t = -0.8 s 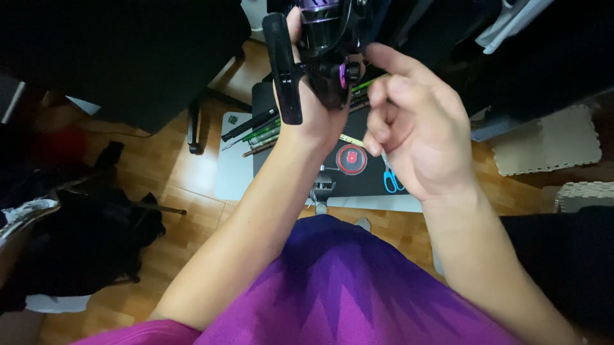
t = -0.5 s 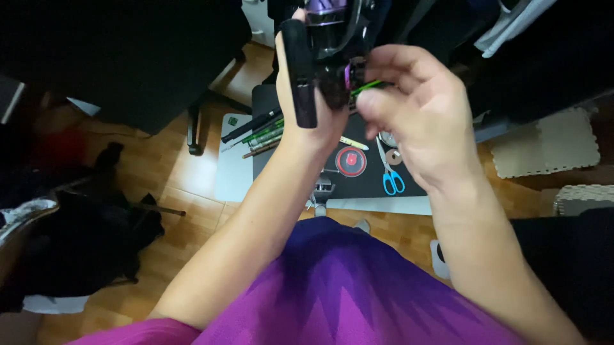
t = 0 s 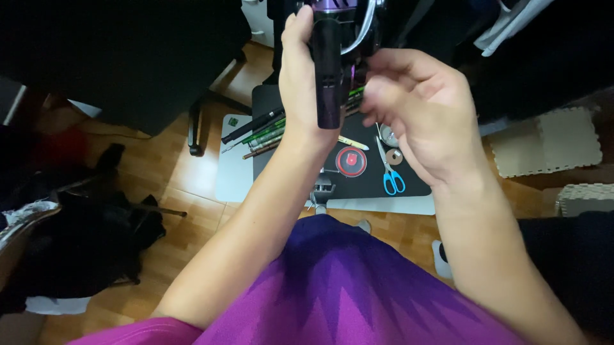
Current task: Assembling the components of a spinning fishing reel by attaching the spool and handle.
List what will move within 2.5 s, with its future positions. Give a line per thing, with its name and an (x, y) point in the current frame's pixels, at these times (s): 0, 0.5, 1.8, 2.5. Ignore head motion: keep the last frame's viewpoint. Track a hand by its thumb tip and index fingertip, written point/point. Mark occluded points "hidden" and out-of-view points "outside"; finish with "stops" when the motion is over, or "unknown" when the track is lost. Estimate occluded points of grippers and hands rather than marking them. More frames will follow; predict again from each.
black and purple spinning reel: (339, 48) (340, 50) (334, 49) (274, 58)
small black reel screw cap: (362, 73) (363, 74) (356, 69) (418, 114)
left hand: (299, 12)/(323, 23) (300, 17)/(324, 30) (320, 46)/(306, 20) (232, 22)/(285, 22)
right hand: (374, 83)/(370, 61) (373, 82)/(374, 67) (361, 80)/(359, 62) (426, 109)/(416, 105)

